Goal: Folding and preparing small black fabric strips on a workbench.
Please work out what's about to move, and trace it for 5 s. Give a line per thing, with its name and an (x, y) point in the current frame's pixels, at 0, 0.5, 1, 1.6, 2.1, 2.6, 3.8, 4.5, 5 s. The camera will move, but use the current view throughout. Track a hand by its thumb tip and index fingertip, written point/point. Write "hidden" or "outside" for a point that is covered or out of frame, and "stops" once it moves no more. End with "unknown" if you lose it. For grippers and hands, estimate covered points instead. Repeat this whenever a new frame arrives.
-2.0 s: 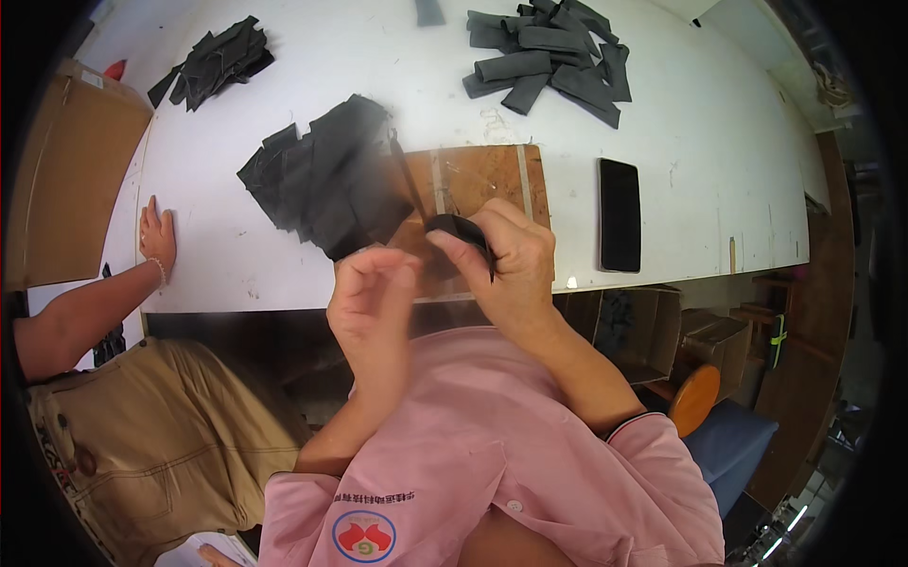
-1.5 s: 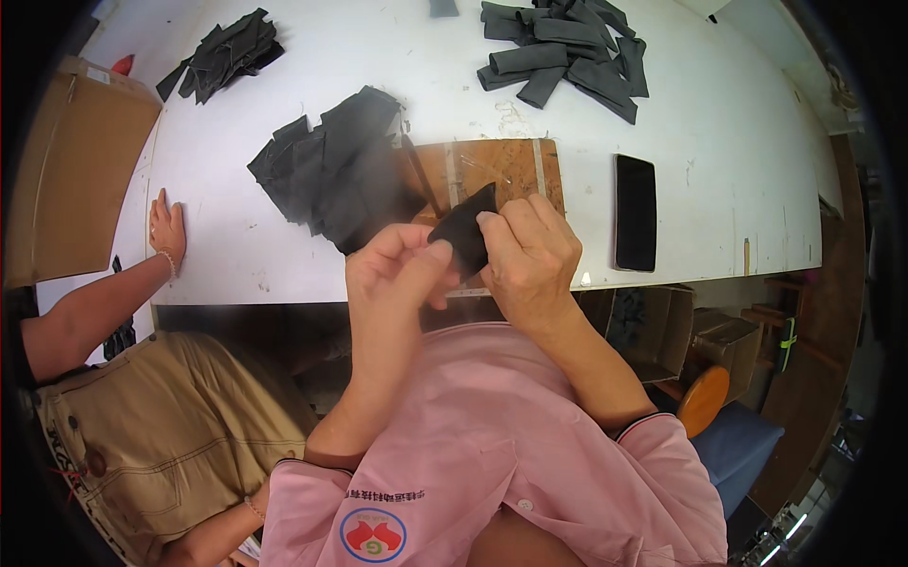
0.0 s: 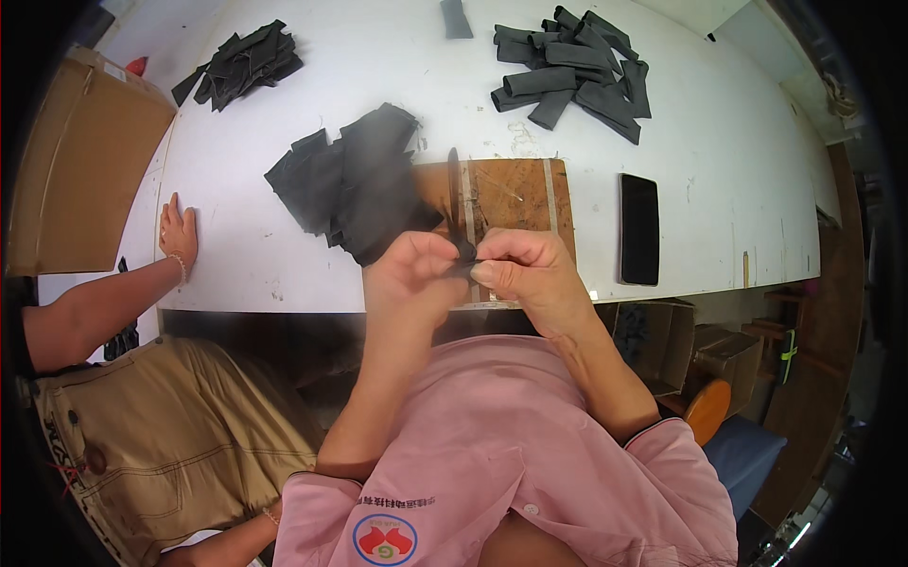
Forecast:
black fabric sleeve: (464, 258) (481, 277) (472, 266) (450, 178) (440, 187) (462, 208) (487, 198) (474, 196) (430, 209)
left hand: (459, 281)/(454, 254) (455, 291)/(454, 252) (457, 276)/(452, 239) (393, 162)/(442, 123) (406, 190)/(436, 154) (427, 212)/(438, 172) (507, 205)/(487, 183) (471, 194)/(478, 170) (381, 176)/(394, 161)
right hand: (479, 270)/(482, 270) (490, 264)/(493, 279) (490, 260)/(499, 253) (476, 156)/(479, 192) (452, 175)/(460, 208) (462, 186)/(466, 211) (460, 221)/(479, 204) (450, 226)/(461, 215) (446, 223)/(469, 214)

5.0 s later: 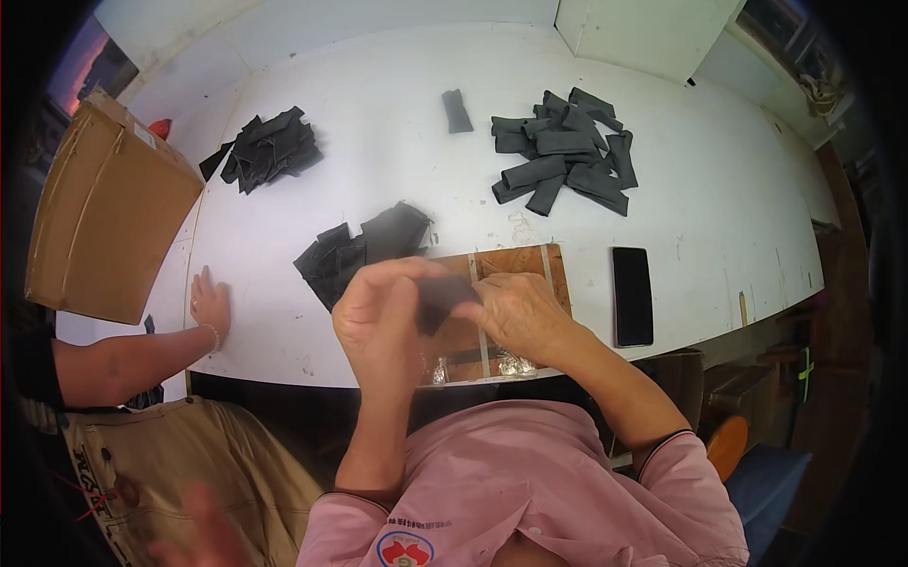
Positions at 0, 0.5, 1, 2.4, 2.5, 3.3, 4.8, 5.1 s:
black fabric sleeve: (444, 299) (555, 177) (577, 155) stops
black fabric sleeve: hidden hidden hidden (497, 315) (498, 315) (467, 332) (476, 298) (470, 288)
left hand: (406, 283)/(415, 269) (356, 251)/(361, 249) (358, 265)/(346, 266) (443, 338)/(438, 329) (451, 337)/(450, 330) (448, 318)/(450, 317) (461, 340)/(456, 334) (407, 312)/(402, 310)
right hand: (458, 311)/(477, 301) (508, 217)/(516, 274) (523, 312)/(512, 322) (495, 322)/(504, 319) (499, 323)/(505, 318) (498, 355)/(501, 311) (493, 332)/(498, 310) (513, 307)/(525, 280)

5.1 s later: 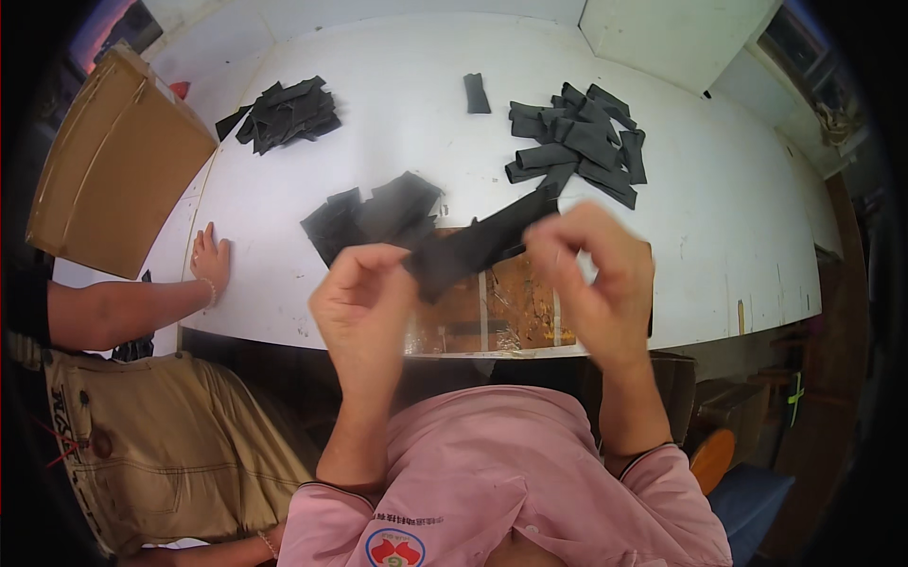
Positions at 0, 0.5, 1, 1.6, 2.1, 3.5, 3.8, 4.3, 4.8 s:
black fabric sleeve: (480, 242) (472, 271) (485, 279) (483, 304) (499, 376) (498, 331) (498, 331) (495, 367) (456, 254)
left hand: (413, 265)/(408, 262) (464, 303)/(461, 301) (473, 319)/(471, 293) (470, 313)/(464, 291) (476, 413)/(514, 323) (487, 343)/(488, 281) (484, 326)/(487, 300) (469, 332)/(485, 284) (422, 236)/(443, 210)
right hand: (521, 262)/(534, 238) (486, 318)/(493, 302) (495, 308)/(496, 300) (502, 301)/(505, 317) (514, 361)/(514, 359) (516, 323)/(523, 317) (508, 320)/(521, 315) (505, 310)/(516, 311) (477, 220)/(475, 249)

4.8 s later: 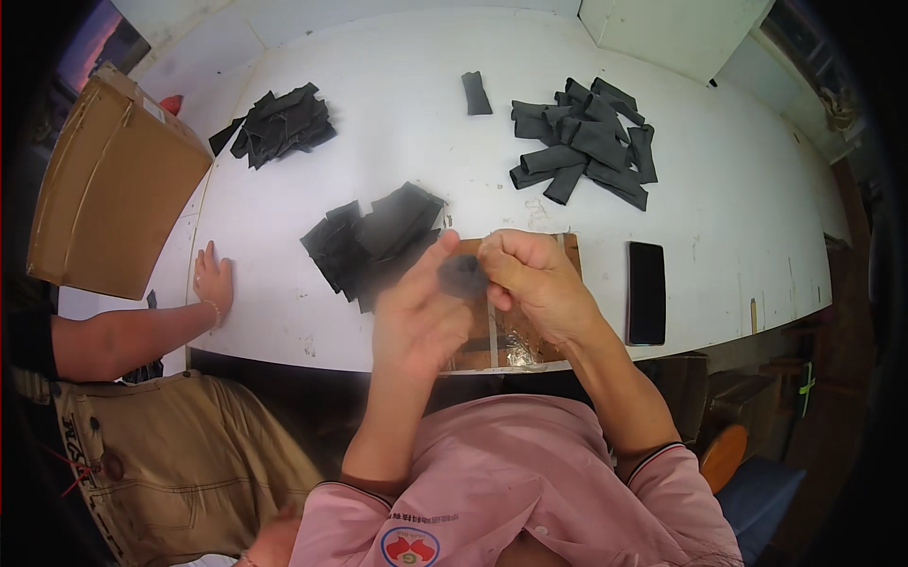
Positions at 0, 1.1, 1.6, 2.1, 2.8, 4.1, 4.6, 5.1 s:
black fabric sleeve: (461, 276) (442, 277) (476, 280) (464, 273) (485, 277) (451, 283) (460, 280) (471, 281)
left hand: (424, 258)/(446, 230) (410, 267)/(435, 237) (466, 283)/(465, 267) (491, 284)/(483, 261) (499, 285)/(493, 278) (409, 275)/(417, 258) (429, 265)/(431, 255) (445, 270)/(450, 267)
right hand: (481, 242)/(481, 271) (464, 251)/(472, 273) (482, 285)/(489, 259) (472, 297)/(490, 285) (479, 298)/(489, 297) (469, 299)/(495, 290) (473, 298)/(500, 293) (477, 297)/(500, 296)

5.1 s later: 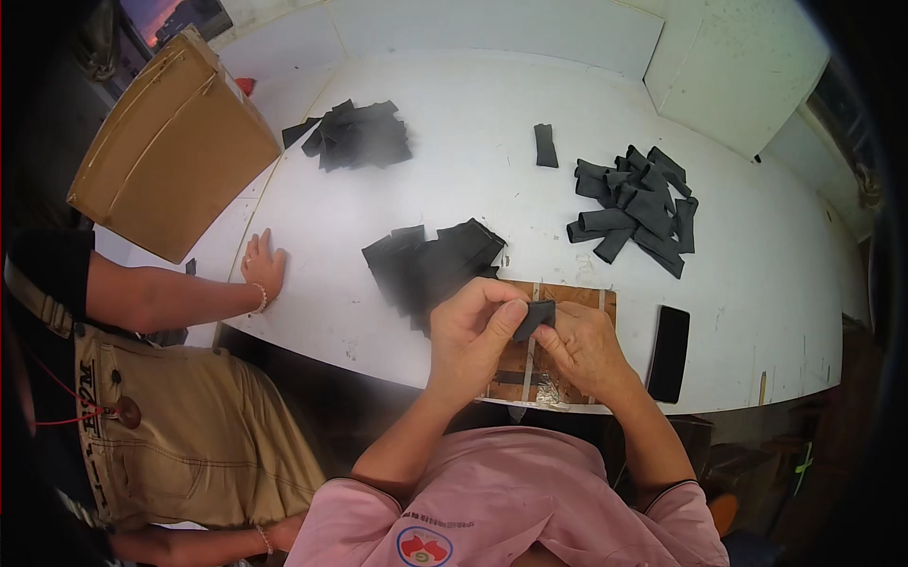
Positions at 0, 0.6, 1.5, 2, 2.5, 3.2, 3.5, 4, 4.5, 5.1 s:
black fabric sleeve: (532, 318) (629, 225) (610, 267) stops
black fabric sleeve: hidden hidden hidden (434, 297) (472, 336) (531, 398) (533, 398) (532, 405) (545, 406) (551, 399)
left hand: (522, 304)/(523, 302) (440, 292)/(444, 297) (407, 290)/(403, 289) (424, 281)/(419, 289) (453, 344)/(435, 349) (496, 379)/(503, 366) (501, 379)/(506, 371) (521, 394)/(523, 389) (529, 391)/(531, 391) (520, 400)/(522, 389)
right hand: (532, 333)/(551, 336) (606, 255)/(582, 275) (562, 325)/(561, 326) (562, 324)/(562, 324) (551, 389)/(563, 368) (547, 383)/(547, 378) (545, 381)/(546, 375) (547, 399)/(552, 387) (556, 401)/(557, 392) (557, 382)/(556, 378)

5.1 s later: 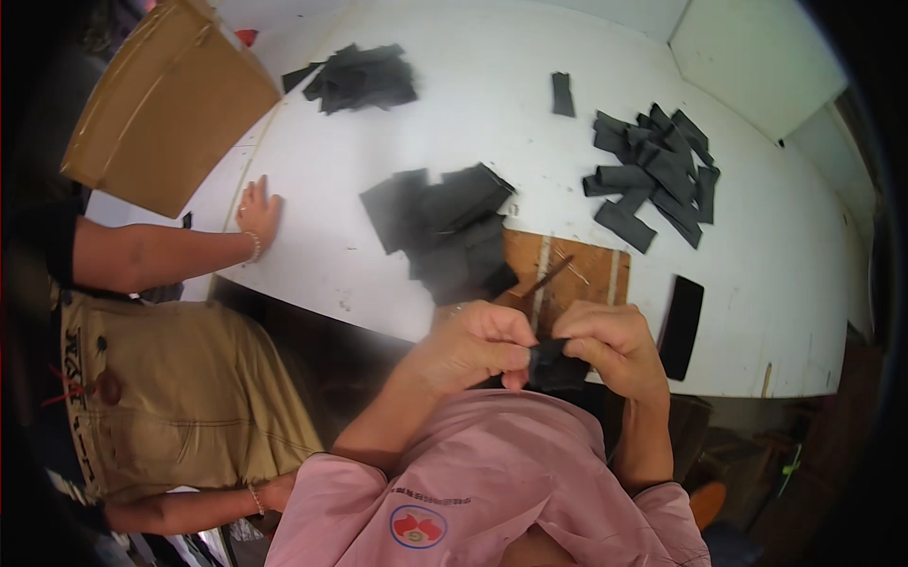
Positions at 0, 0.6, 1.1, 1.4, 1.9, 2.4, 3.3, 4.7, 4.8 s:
black fabric sleeve: (556, 366) (545, 356) (545, 314) (538, 295) (552, 285) (540, 291) (559, 282) (541, 339) (542, 349)
left hand: (522, 364)/(525, 351) (515, 333)/(517, 329) (537, 333)/(535, 330) (531, 313)/(531, 305) (542, 328)/(542, 303) (516, 301)/(517, 290) (526, 303)/(528, 288) (524, 327)/(532, 303) (529, 339)/(536, 308)
right hand: (564, 346)/(563, 342) (554, 337)/(556, 332) (546, 339)/(558, 312) (550, 319)/(552, 306) (556, 322)/(560, 318) (548, 314)/(552, 303) (560, 300)/(556, 309) (558, 324)/(563, 333) (560, 331)/(562, 344)

